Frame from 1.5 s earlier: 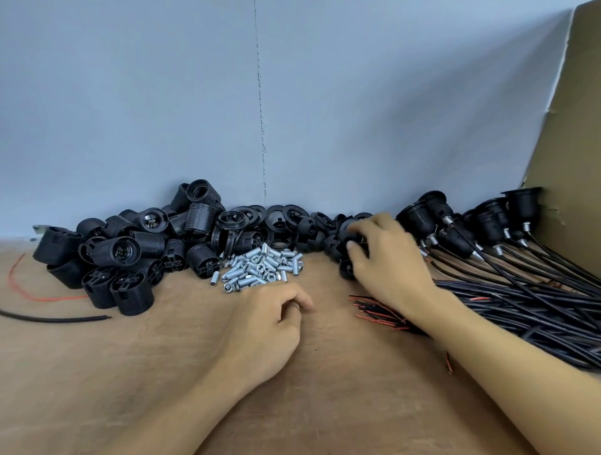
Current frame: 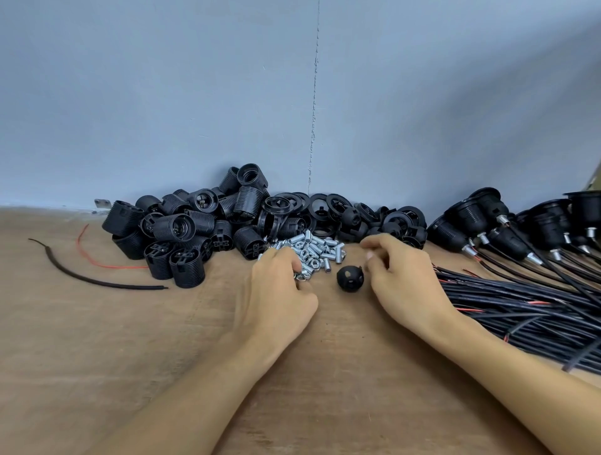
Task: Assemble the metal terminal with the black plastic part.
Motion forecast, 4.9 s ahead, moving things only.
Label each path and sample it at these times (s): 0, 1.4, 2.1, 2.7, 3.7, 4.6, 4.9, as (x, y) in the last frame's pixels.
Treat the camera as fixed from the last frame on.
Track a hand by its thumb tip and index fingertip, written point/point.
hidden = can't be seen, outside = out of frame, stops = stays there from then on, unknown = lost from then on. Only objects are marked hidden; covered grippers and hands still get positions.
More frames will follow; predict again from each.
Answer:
small silver hex nut: hidden hidden (317, 277) (323, 284) (328, 299) hidden hidden
left hand: (296, 279)/(302, 268) (303, 270)/(316, 260) (320, 273)/(325, 258) (328, 282)/(330, 273) (332, 298)/(329, 298) (338, 299)/(333, 305) (339, 299)/(332, 302)
right hand: (371, 250)/(359, 240) (337, 284)/(329, 271) (338, 285)/(335, 275) (346, 273)/(334, 262) (335, 287)/(322, 280) (335, 293)/(325, 288) (335, 293)/(331, 292)

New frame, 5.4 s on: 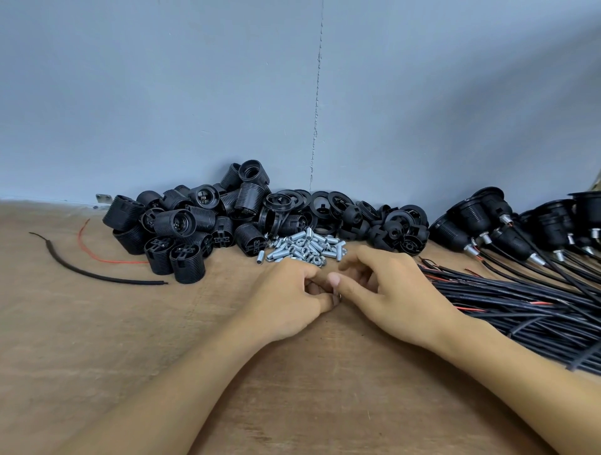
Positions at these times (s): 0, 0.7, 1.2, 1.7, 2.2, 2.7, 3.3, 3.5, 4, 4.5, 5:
black plastic dome cap: hidden hidden hidden hidden hidden hidden hidden hidden hidden (365, 288) (334, 261)
silver threaded metal tube: (336, 294) (337, 293) (339, 261) (347, 261) (347, 261) (346, 262) (343, 263) (341, 261) (341, 262) (365, 233) (362, 238)
small silver hex nut: hidden hidden hidden (338, 262) (340, 261) (339, 262) (340, 263) (338, 261) (339, 262) (362, 230) (360, 238)
left hand: (341, 296)/(338, 300) (340, 295)/(335, 298) (335, 269)/(345, 260) (341, 270)/(359, 259) (343, 268)/(356, 260) (343, 270)/(352, 258) (345, 270)/(354, 260) (343, 271)/(354, 260) (344, 271)/(352, 261) (368, 297)/(358, 251) (332, 250)/(331, 262)
right hand: (332, 278)/(338, 278) (335, 281)/(332, 281) (349, 260)/(342, 254) (349, 258)/(345, 260) (351, 255)/(344, 260) (353, 251)/(345, 265) (353, 250)/(348, 269) (350, 253)/(344, 267) (352, 251)/(346, 263) (369, 228)/(364, 243) (369, 244)/(368, 237)

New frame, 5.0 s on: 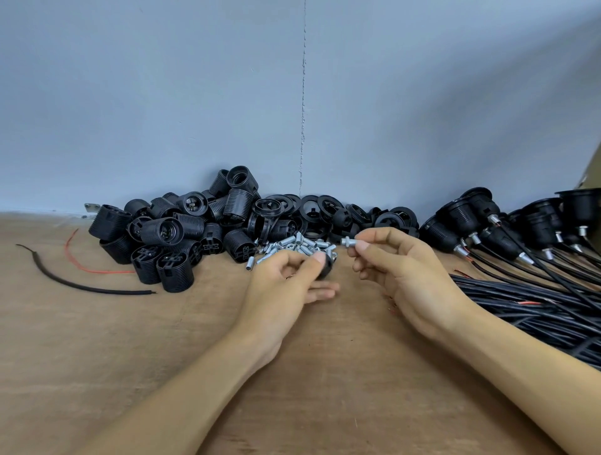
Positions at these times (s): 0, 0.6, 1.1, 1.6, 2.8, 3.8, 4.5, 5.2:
black plastic dome cap: (322, 265) (316, 267) (321, 266) (322, 267) (333, 278) (349, 269) (340, 270) (348, 293)
silver threaded metal tube: (349, 242) (333, 267) (337, 261) (342, 264) (347, 271) (364, 266) (355, 268) hidden
small silver hex nut: (347, 242) (328, 267) (334, 262) (335, 264) (345, 272) (360, 267) (352, 269) hidden
left hand: (319, 255)/(319, 267) (314, 258)/(315, 253) (321, 265)/(322, 246) (321, 269)/(324, 247) (344, 251)/(346, 274) (357, 278)/(347, 248) (351, 282)/(336, 247) (353, 307)/(369, 276)
right hand: (356, 248)/(356, 241) (339, 271)/(337, 265) (345, 259)/(343, 260) (340, 263)/(341, 267) (349, 250)/(362, 282) (361, 230)/(370, 281) (346, 252)/(374, 280) (396, 293)/(395, 291)

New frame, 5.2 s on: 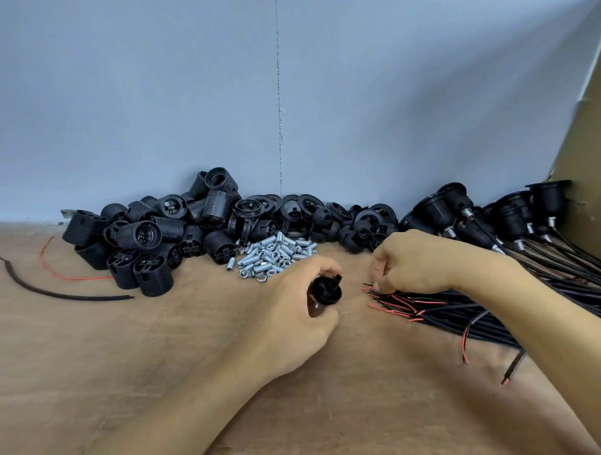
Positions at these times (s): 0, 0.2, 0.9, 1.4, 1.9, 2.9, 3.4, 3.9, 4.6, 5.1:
black plastic dome cap: (325, 290) (319, 286) hidden hidden (319, 288) (315, 282) (325, 268) (324, 254) (322, 244) (299, 263)
black cable with red and black leads: hidden (439, 291) (363, 277) (343, 223) (422, 172) (399, 153) (374, 180) (342, 222) (302, 249) (372, 264)
left hand: (331, 303)/(344, 272) (315, 302)/(343, 273) (303, 245)/(307, 269) (288, 237)/(282, 242) (332, 301)/(339, 270) (329, 296)/(325, 259) (343, 287)/(325, 255) (334, 264)/(341, 265) (327, 264)/(326, 257) (309, 277)/(296, 257)
right hand: (374, 288)/(373, 286) (369, 273)/(378, 275) (328, 258)/(323, 247) (348, 227)/(343, 233) (405, 187)/(397, 192) (359, 196)/(352, 207) (357, 201)/(348, 220) (333, 230)/(326, 248) (326, 228)/(320, 249) (377, 243)/(390, 255)

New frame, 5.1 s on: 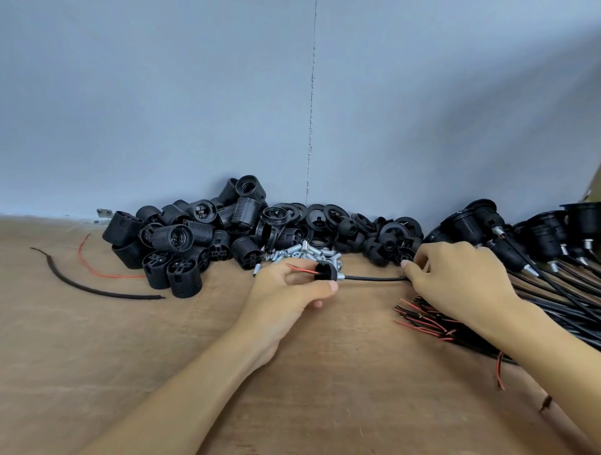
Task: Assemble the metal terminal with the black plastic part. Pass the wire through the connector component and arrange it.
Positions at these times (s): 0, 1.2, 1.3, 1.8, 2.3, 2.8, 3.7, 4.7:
black plastic dome cap: (326, 273) (326, 284) (319, 281) (318, 280) (324, 277) (356, 265) (353, 265) (343, 287)
silver threaded metal tube: (340, 277) (341, 290) (335, 287) (333, 287) (338, 284) (369, 271) hidden hidden
black cable with red and black leads: (399, 279) (406, 294) (401, 293) (399, 292) (406, 291) (432, 284) (424, 284) (324, 276)
black threaded lamp socket: (251, 188) (251, 188) (251, 188) (248, 187) (256, 174) (319, 249) (322, 266) (315, 299)
black threaded lamp socket: hidden hidden hidden hidden hidden (223, 312) (223, 312) (195, 323)
left hand: (336, 288)/(323, 268) (273, 259)/(277, 243) (275, 253)/(274, 232) (279, 198)/(270, 181) (260, 184)/(271, 166) (329, 252)/(321, 231) (336, 279)/(310, 262) (255, 305)/(268, 280)
right hand: (404, 257)/(416, 270) (315, 291)/(310, 271) (310, 286)/(307, 268) (307, 284)/(304, 267) (313, 281)/(310, 266) (347, 271)/(341, 265) (347, 264)/(341, 263) (313, 281)/(314, 282)

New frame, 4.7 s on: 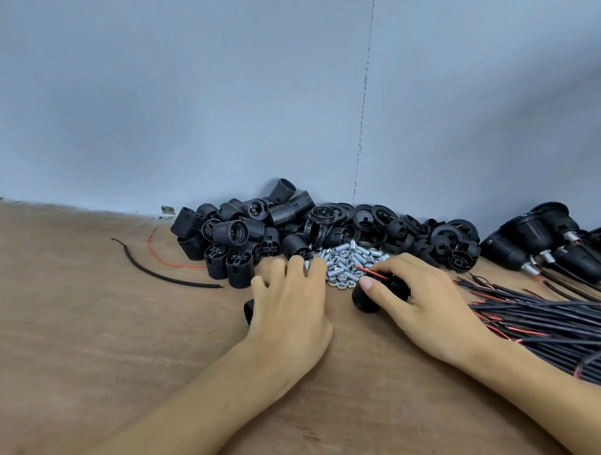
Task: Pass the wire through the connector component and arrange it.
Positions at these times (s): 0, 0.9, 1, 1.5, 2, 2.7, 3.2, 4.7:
black plastic dome cap: (397, 287) (398, 285) (397, 285) (405, 275) (399, 275) (428, 292) (421, 301) (426, 291)
black cable with red and black leads: (377, 275) (376, 274) (375, 273) (371, 262) (369, 265) (400, 272) (389, 275) (400, 281)
black threaded lamp socket: (367, 297) (367, 297) (367, 297) (375, 289) (362, 293) (373, 292) (365, 284) (362, 281)
black threaded lamp socket: (254, 311) (284, 280) (288, 276) stops
left hand: (307, 299)/(319, 276) (293, 258)/(298, 250) (283, 255)/(290, 247) (288, 255)/(308, 231) (344, 278)/(353, 250) (402, 309)/(386, 278) (372, 299)/(377, 270) (374, 294)/(376, 267)
right hand: (367, 279)/(366, 280) (367, 281)/(366, 282) (367, 280)/(365, 281) (381, 267)/(374, 273) (373, 272)/(366, 264) (408, 273)/(407, 282) (389, 282)/(391, 283) (385, 282)/(386, 286)

